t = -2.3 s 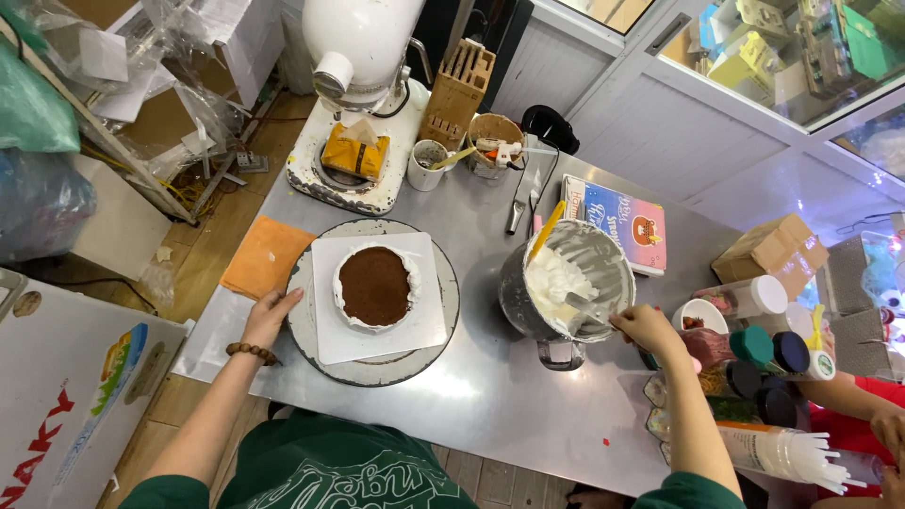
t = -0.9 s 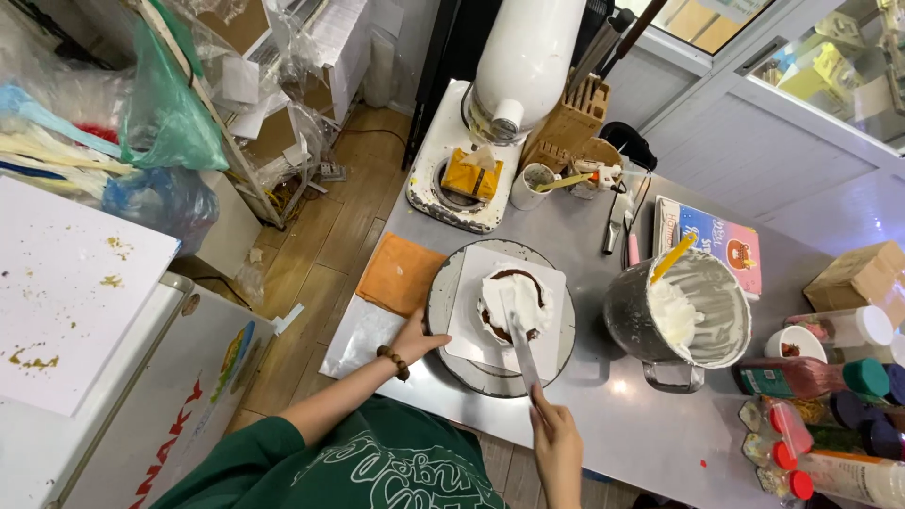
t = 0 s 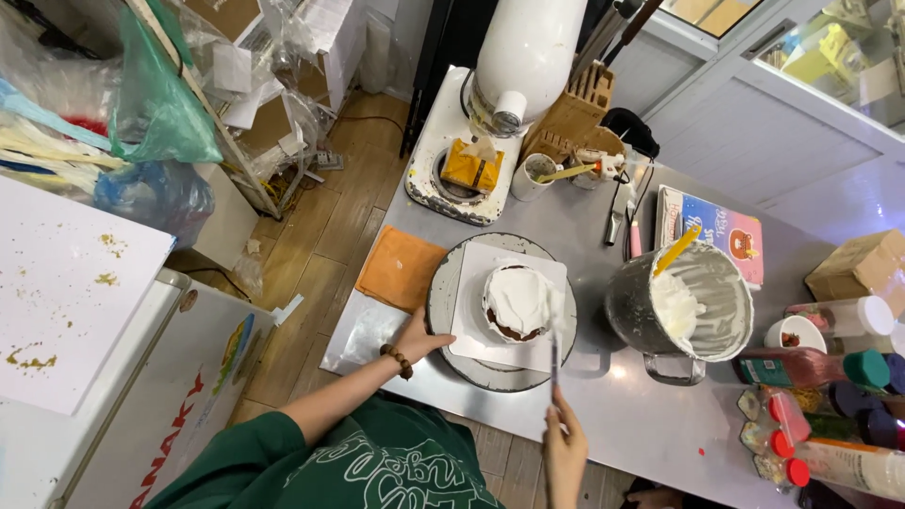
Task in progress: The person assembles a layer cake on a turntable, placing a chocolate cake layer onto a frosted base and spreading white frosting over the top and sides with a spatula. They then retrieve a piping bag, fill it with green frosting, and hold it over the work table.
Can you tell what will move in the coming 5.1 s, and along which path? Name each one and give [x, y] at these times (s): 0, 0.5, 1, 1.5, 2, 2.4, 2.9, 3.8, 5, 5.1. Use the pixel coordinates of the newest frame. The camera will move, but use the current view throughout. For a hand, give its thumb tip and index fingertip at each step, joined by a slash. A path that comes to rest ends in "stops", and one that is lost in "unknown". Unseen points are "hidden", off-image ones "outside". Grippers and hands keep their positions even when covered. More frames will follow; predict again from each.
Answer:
metal icing spatula with pink handle: [556, 375] [568, 374] [537, 367] [579, 351] [574, 329] [559, 318] [552, 298] [563, 314] [541, 336] [539, 335]
round worn metal cake turntable: [501, 312] [507, 320] [508, 309] [503, 309] [494, 303] [481, 309] [480, 305] [474, 307] [476, 301] [478, 299]
round frosted layer cake on white square board: [518, 301] [522, 309] [526, 296] [519, 298] [508, 294] [493, 302] [486, 298] [474, 295] [502, 307] [507, 299]
left hand: [452, 337]/[437, 305] [454, 337]/[441, 307] [456, 329]/[443, 301] [438, 278]/[417, 253] [383, 297]/[413, 303] [345, 299]/[373, 276] [359, 315]/[406, 307] [350, 312]/[403, 306] [410, 334]/[429, 325] [433, 348]/[449, 349]
right hand: [550, 411]/[556, 391] [567, 412]/[572, 388] [546, 410]/[547, 392] [605, 385]/[595, 359] [603, 353]/[588, 332] [579, 339]/[568, 316] [579, 325]/[570, 305] [584, 345]/[581, 324] [563, 380]/[561, 358] [562, 380]/[561, 356]

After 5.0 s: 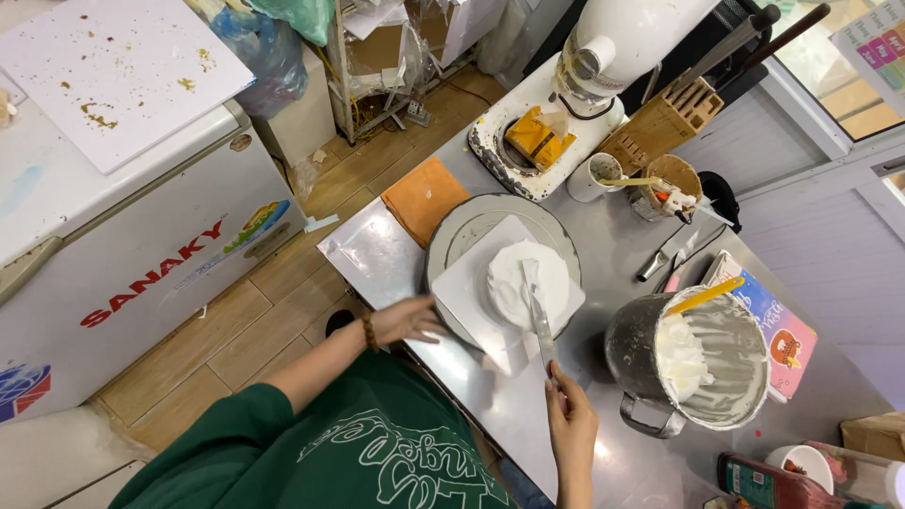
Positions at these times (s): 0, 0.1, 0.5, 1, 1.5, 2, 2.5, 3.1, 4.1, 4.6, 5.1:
metal icing spatula with pink handle: [544, 338] [543, 335] [537, 327] [519, 319] [525, 340] [505, 337] [642, 434] [662, 449] [699, 390] [787, 394] [758, 485]
round worn metal cake turntable: [503, 273] [505, 275] [499, 278] [502, 279] [504, 278] [493, 275] [486, 272] [471, 281] [502, 282] [510, 299] [510, 310]
round frosted layer cake on white square board: [527, 284] [533, 282] [532, 265] [505, 257] [515, 288] [525, 277] [520, 270] [500, 280] [525, 288] [527, 309] [528, 321]
left hand: [426, 286]/[441, 293] [438, 310]/[449, 323] [399, 267]/[408, 282] [358, 237]/[404, 247] [383, 253]/[416, 271] [403, 264]/[433, 279] [464, 334]/[453, 324] [449, 338]/[438, 341] [422, 275]/[436, 297] [450, 351]/[447, 344] [453, 350]/[452, 357]
right hand: [549, 385]/[554, 365] [548, 384]/[555, 364] [541, 374]/[548, 356] [526, 366]/[532, 345] [528, 388]/[535, 368] [516, 380]/[516, 356] [608, 466]/[628, 454] [657, 469]/[680, 459] [707, 444]/[729, 407] [832, 425]/[840, 436] [779, 497]/[771, 495]

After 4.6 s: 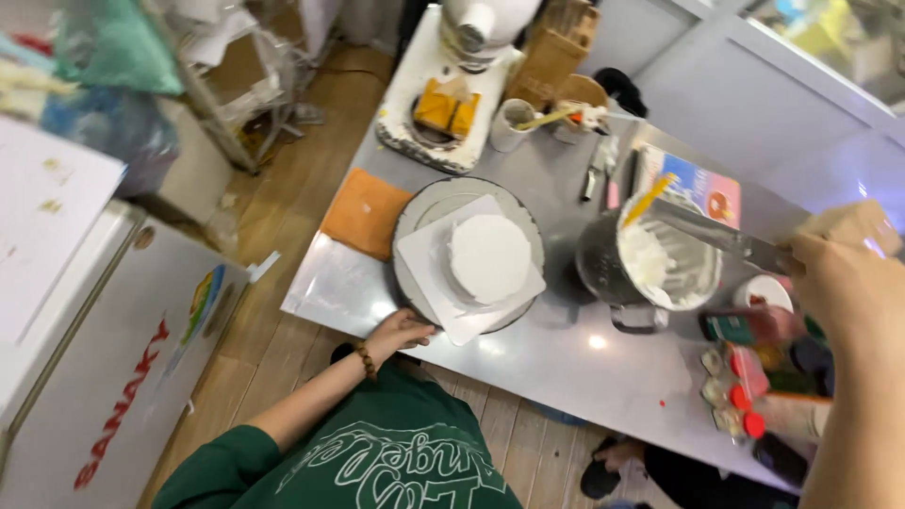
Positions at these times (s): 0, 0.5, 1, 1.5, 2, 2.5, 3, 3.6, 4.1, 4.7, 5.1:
metal icing spatula with pink handle: [742, 246] [750, 333] [738, 321] [505, 252] [498, 249] [489, 238] [499, 239] [490, 259] [491, 220] [488, 239] [501, 235]
round worn metal cake turntable: [468, 256] [471, 267] [480, 276] [504, 261] [506, 264] [497, 256] [499, 258] [503, 261] [501, 263] [499, 256] [513, 255]
round frosted layer cake on white square board: [488, 259] [492, 271] [500, 280] [518, 262] [522, 267] [518, 262] [520, 264] [514, 263] [507, 257] [506, 247] [519, 245]
left hand: [429, 328]/[426, 322] [431, 327]/[434, 333] [434, 325]/[432, 316] [431, 269]/[440, 266] [436, 274]/[443, 270] [456, 323]/[458, 307] [469, 334]/[470, 309] [434, 278]/[433, 264] [464, 312]/[462, 305] [453, 299]/[454, 296] [459, 287]/[458, 286]
right hand: [788, 260]/[798, 266] [770, 336]/[763, 337] [756, 343]/[742, 322] [519, 258]/[501, 256] [514, 255]/[515, 251] [502, 241]/[500, 237] [510, 226]/[511, 233] [497, 258]/[503, 266] [506, 224]/[511, 230] [498, 235]/[501, 239] [510, 227]/[509, 234]

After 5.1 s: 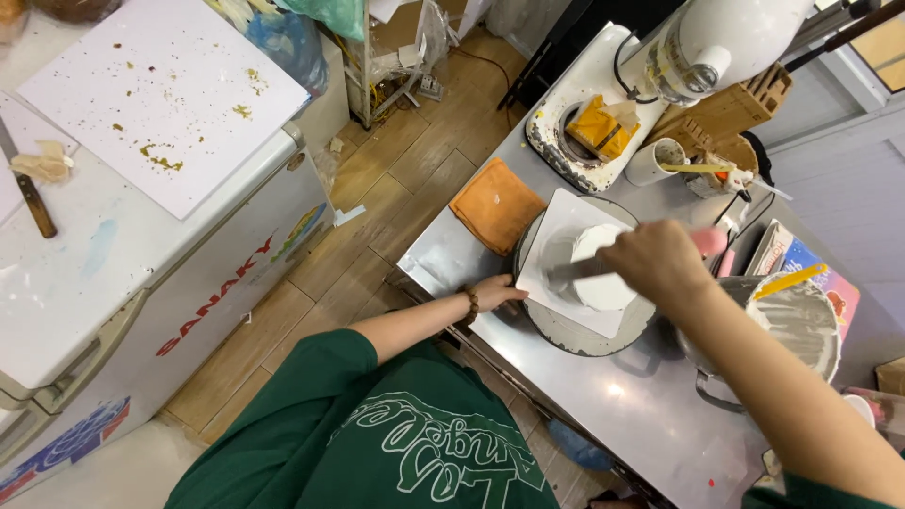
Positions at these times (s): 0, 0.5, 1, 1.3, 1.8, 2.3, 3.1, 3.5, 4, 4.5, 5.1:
metal icing spatula with pink handle: [615, 262] [635, 239] [639, 247] [638, 245] [653, 242] [638, 258] [633, 254] [629, 251] [623, 239] [622, 265] [617, 262]
round frosted layer cake on white square board: [597, 267] [609, 275] [613, 274] [617, 277] [617, 277] [609, 274] [610, 264] [608, 266] [603, 268] [602, 270] [595, 274]
left hand: [527, 293]/[522, 291] [538, 305]/[540, 267] [541, 360]/[566, 319] [537, 346]/[551, 301] [526, 323]/[539, 274] [526, 326]/[537, 273] [529, 319]/[536, 255] [542, 292]/[538, 229] [531, 351]/[543, 318] [523, 309]/[525, 274] [522, 329]/[526, 309]
right hand: [628, 257]/[623, 263] [639, 239]/[632, 243] [647, 246]/[648, 253] [649, 247]/[650, 255] [669, 248]/[678, 249] [646, 265]/[637, 261] [645, 253]/[642, 257] [634, 255]/[630, 256] [632, 247]/[634, 254] [635, 271]/[639, 282] [624, 266]/[626, 277]

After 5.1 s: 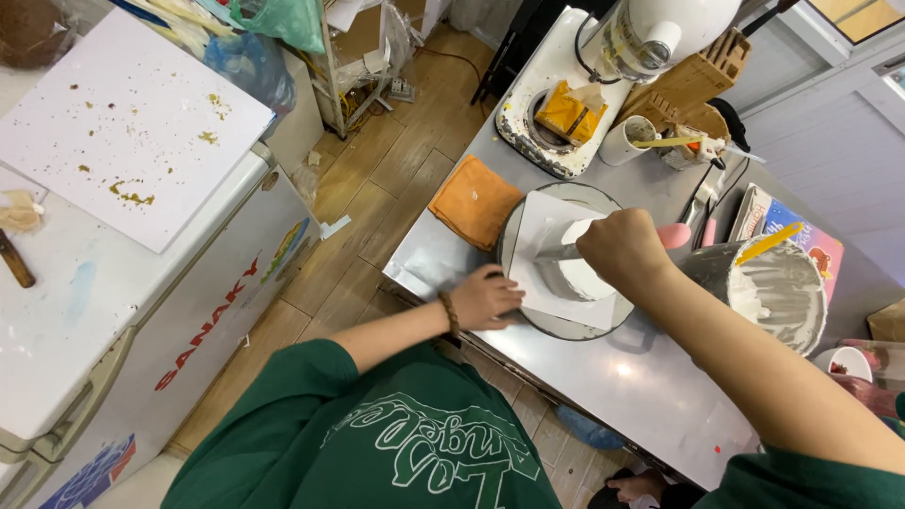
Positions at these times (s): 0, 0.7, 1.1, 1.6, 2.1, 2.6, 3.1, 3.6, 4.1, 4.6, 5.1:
metal icing spatula with pink handle: [601, 247] [595, 259] [589, 244] [597, 224] [594, 248] [594, 253] [591, 260] [592, 265] [610, 279] [733, 324] [661, 393]
round worn metal cake turntable: [571, 260] [563, 257] [562, 259] [561, 260] [560, 259] [563, 253] [558, 251] [558, 256] [549, 253] [541, 256] [539, 260]
round frosted layer cake on white square board: [583, 260] [578, 248] [573, 251] [580, 252] [575, 254] [580, 246] [574, 243] [572, 243] [568, 239] [561, 244] [558, 250]
left hand: [515, 323]/[518, 302] [516, 337]/[529, 314] [509, 308]/[520, 282] [516, 322]/[525, 306] [503, 302]/[517, 286] [518, 302]/[525, 286] [506, 249]/[501, 233] [510, 258]/[481, 224] [472, 203]/[477, 221] [480, 247]/[477, 246] [476, 255]/[475, 253]
right hand: [608, 250]/[612, 261] [609, 262]/[609, 271] [602, 246]/[607, 255] [600, 228]/[601, 235] [604, 249]/[608, 259] [604, 252]/[609, 262] [606, 258]/[611, 268] [607, 263]/[608, 274] [618, 278]/[624, 278] [710, 353]/[725, 334] [635, 425]/[658, 416]

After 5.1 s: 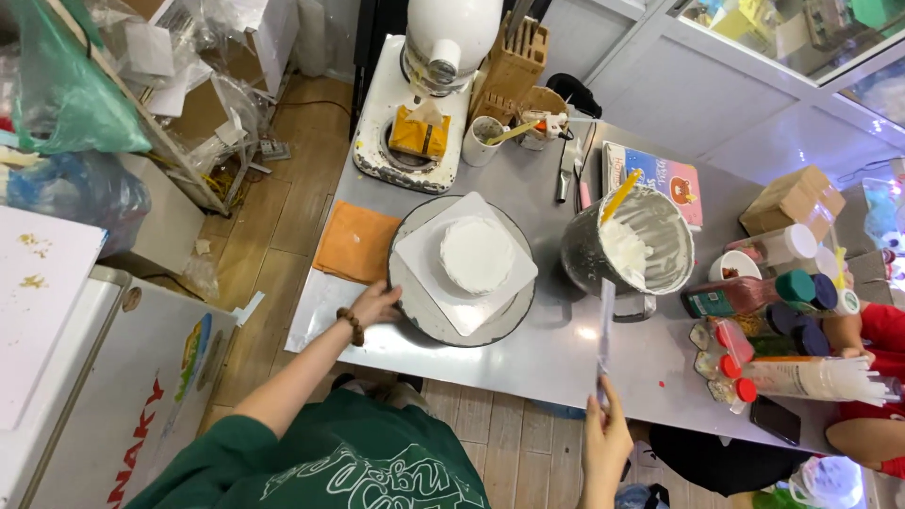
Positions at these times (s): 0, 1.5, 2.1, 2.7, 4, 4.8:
metal icing spatula with pink handle: [604, 361] [498, 303] [507, 283] [497, 283] [617, 296] [496, 314]
round worn metal cake turntable: [462, 270] [452, 270] [447, 271] [443, 269] [402, 255] [395, 268]
round frosted layer cake on white square board: [477, 254] [467, 259] [457, 262] [450, 257] [408, 240] [400, 254]
left hand: [399, 287]/[401, 284] [370, 282]/[384, 290] [353, 277]/[369, 288] [334, 263]/[353, 264] [313, 281]/[339, 276] [321, 287]/[324, 283]
right hand: [590, 401]/[609, 383] [498, 345]/[495, 322] [516, 322]/[518, 300] [514, 320]/[513, 298] [608, 341]/[614, 319] [495, 346]/[503, 321]

